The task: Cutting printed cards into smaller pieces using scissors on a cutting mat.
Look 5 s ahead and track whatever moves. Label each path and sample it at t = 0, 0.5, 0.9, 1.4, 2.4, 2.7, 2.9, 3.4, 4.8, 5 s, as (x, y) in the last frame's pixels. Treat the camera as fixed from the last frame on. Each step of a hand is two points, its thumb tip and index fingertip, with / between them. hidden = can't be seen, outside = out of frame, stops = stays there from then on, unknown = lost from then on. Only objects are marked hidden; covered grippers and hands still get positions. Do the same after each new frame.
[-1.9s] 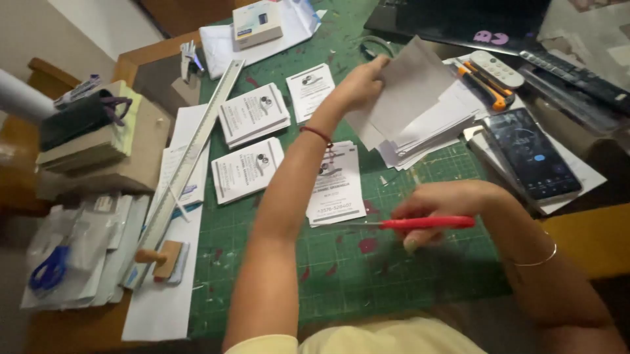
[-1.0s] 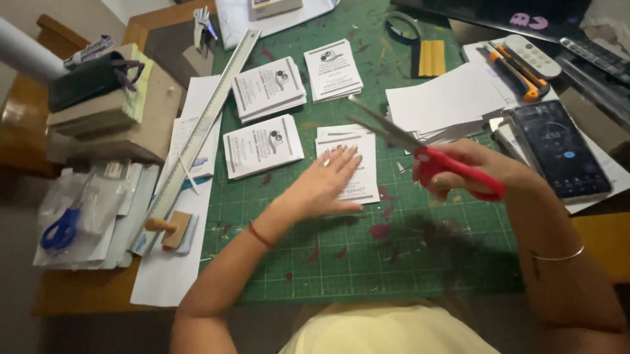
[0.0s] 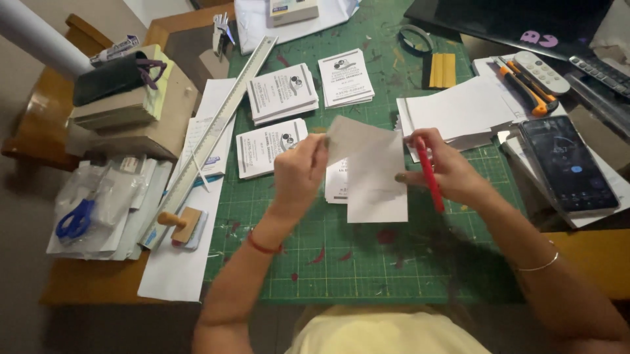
red-handled scissors: (425, 165) (428, 151) (411, 180) (474, 124) (405, 177) (398, 182) (393, 181) stops
folded printed card: (372, 169) (372, 163) (363, 189) (371, 188) (323, 139) (338, 147) (343, 147) stops
left hand: (327, 147)/(331, 142) (325, 143)/(306, 116) (340, 164)/(356, 144) (340, 172)/(349, 168) (293, 133)/(293, 111) (310, 140)/(309, 115) (315, 142)/(314, 117) stops
right hand: (401, 178)/(409, 140) (402, 173)/(398, 154) (398, 196)/(390, 181) (447, 152)/(447, 124) (409, 199)/(396, 186) (392, 200)/(392, 192) (390, 201)/(390, 194) (392, 201)/(391, 195) (394, 199)/(395, 200) (394, 199)/(397, 199)

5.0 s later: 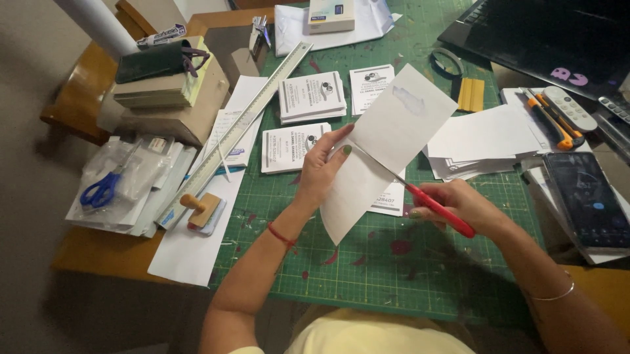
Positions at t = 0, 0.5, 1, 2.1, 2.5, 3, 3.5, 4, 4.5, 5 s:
red-handled scissors: (415, 192) (415, 189) (414, 192) (413, 195) (415, 194) (453, 168) (456, 168) (484, 167) (499, 154) (627, 124)
folded printed card: (378, 155) (367, 169) (369, 182) (361, 193) (328, 200) (390, 167) (399, 171) (391, 158) (454, 154) (510, 114)
left hand: (348, 149)/(350, 125) (350, 144)/(351, 140) (365, 160)/(369, 171) (361, 166)/(361, 177) (328, 171)/(334, 177) (375, 141)/(373, 133) (394, 147)/(383, 145) (384, 129)/(384, 121) (442, 127)/(444, 113) (455, 109)/(460, 101)
right hand: (414, 212)/(416, 213) (415, 211)/(418, 212) (412, 211)/(410, 211) (413, 212)/(414, 214) (418, 213)/(420, 216) (449, 193)/(446, 177) (451, 188)/(450, 188) (466, 168)/(468, 155) (471, 150)/(483, 134) (583, 128)/(614, 111)

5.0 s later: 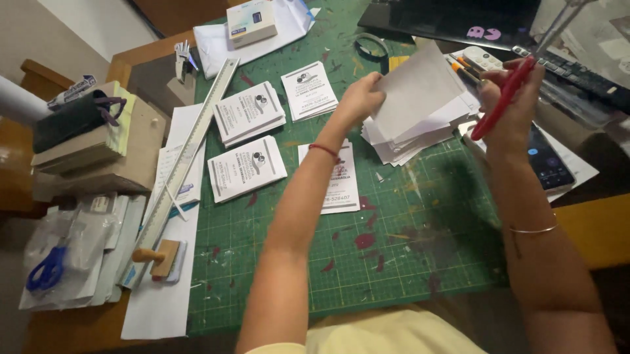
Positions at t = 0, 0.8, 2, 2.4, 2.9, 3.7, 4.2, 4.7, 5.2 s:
red-handled scissors: (522, 74) (446, 113) (431, 103) (423, 106) (419, 108) (388, 145) (385, 168) (415, 127) (408, 130)
folded printed card: (417, 90) (406, 115) (389, 121) stops
folded printed card: (337, 184) (337, 184) (337, 184) (337, 184) (331, 183) (345, 174) (347, 189) (345, 204) (315, 168)
left hand: (378, 94)/(383, 83) (376, 99)/(374, 95) (335, 212)/(337, 167) (335, 215)/(337, 169) (322, 185)/(333, 173) (270, 155)/(268, 146) (329, 176)/(334, 155) (311, 195)/(326, 187) (277, 175)/(291, 155)
right hand: (487, 86)/(508, 65) (431, 131)/(440, 125) (418, 125)/(434, 105) (412, 130)/(424, 110) (410, 132)/(423, 112) (374, 171)/(371, 151) (374, 182)/(364, 164) (403, 152)/(396, 126) (397, 147)/(398, 126)

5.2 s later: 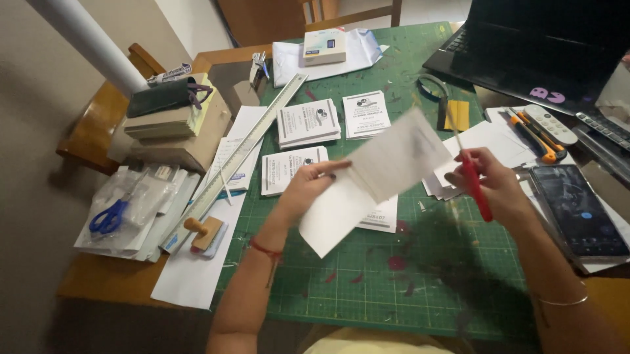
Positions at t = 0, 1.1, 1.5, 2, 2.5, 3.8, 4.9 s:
red-handled scissors: (468, 167) (428, 196) (426, 198) (421, 203) (412, 207) stops
folded printed card: (369, 182) (359, 164) (357, 164) (363, 165) (372, 170) (376, 170) (369, 175)
left hand: (336, 180)/(352, 165) (325, 168)/(337, 149) (324, 165)/(334, 147) (325, 171)/(334, 148) (334, 176)/(346, 154) stops
right hand: (453, 181)/(457, 161) (428, 215)/(419, 205) (425, 217)/(417, 208) (414, 219)/(411, 212) (410, 224)/(407, 218) (409, 225)/(409, 224) (412, 222)/(411, 225)

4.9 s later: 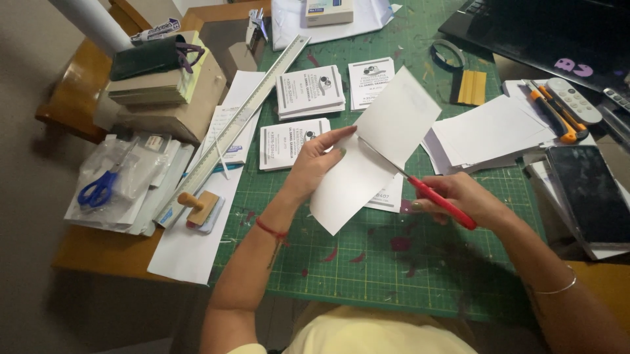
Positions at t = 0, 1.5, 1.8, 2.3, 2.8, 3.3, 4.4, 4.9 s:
red-handled scissors: (417, 184) (418, 182) (418, 185) (413, 186) (410, 187) (408, 186) (422, 213) (407, 212)
folded printed card: (376, 152) (367, 175) (366, 180) (367, 186) (367, 194) (369, 191) (406, 160) (472, 99)
left hand: (342, 153)/(355, 127) (350, 155)/(354, 134) (353, 151)/(360, 158) (364, 162)/(369, 169) (368, 166)/(373, 174) (368, 165)/(371, 175) (407, 128)/(410, 128) (460, 74)/(475, 55)
right hand: (418, 202)/(417, 205) (421, 201)/(416, 199) (419, 204)/(416, 205) (411, 206)/(409, 209) (411, 208)/(405, 209) (410, 206)/(402, 204) (404, 212)/(406, 209) (407, 225)/(409, 216)

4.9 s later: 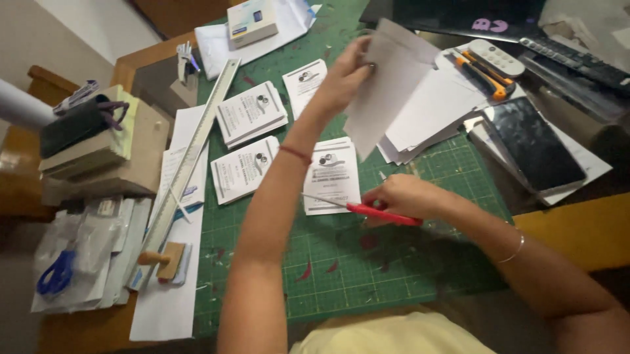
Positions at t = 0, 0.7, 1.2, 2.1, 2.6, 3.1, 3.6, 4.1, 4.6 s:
red-handled scissors: (364, 209) (369, 211) (388, 161) (394, 165) (391, 150) (372, 183) (400, 144) (399, 148) (415, 117)
folded printed card: (389, 87) (410, 113) stops
folded printed card: (332, 179) (332, 179) (332, 179) (329, 181) (312, 161) (332, 178) (340, 160) (338, 182) (338, 175)
left hand: (372, 65)/(381, 44) (421, 79)/(422, 55) (332, 188)/(329, 151) (308, 180)/(308, 173) (272, 173)/(279, 164) (320, 178)/(320, 173) (306, 181)/(309, 174) (314, 192)/(302, 164) (291, 212)/(312, 180)
right hand: (366, 222)/(368, 212) (369, 222)/(374, 208) (392, 176)/(391, 167) (384, 178)/(384, 168) (368, 168)/(367, 143) (347, 222)/(338, 157) (373, 157)/(378, 133) (371, 168)/(376, 141) (379, 145)/(389, 117)

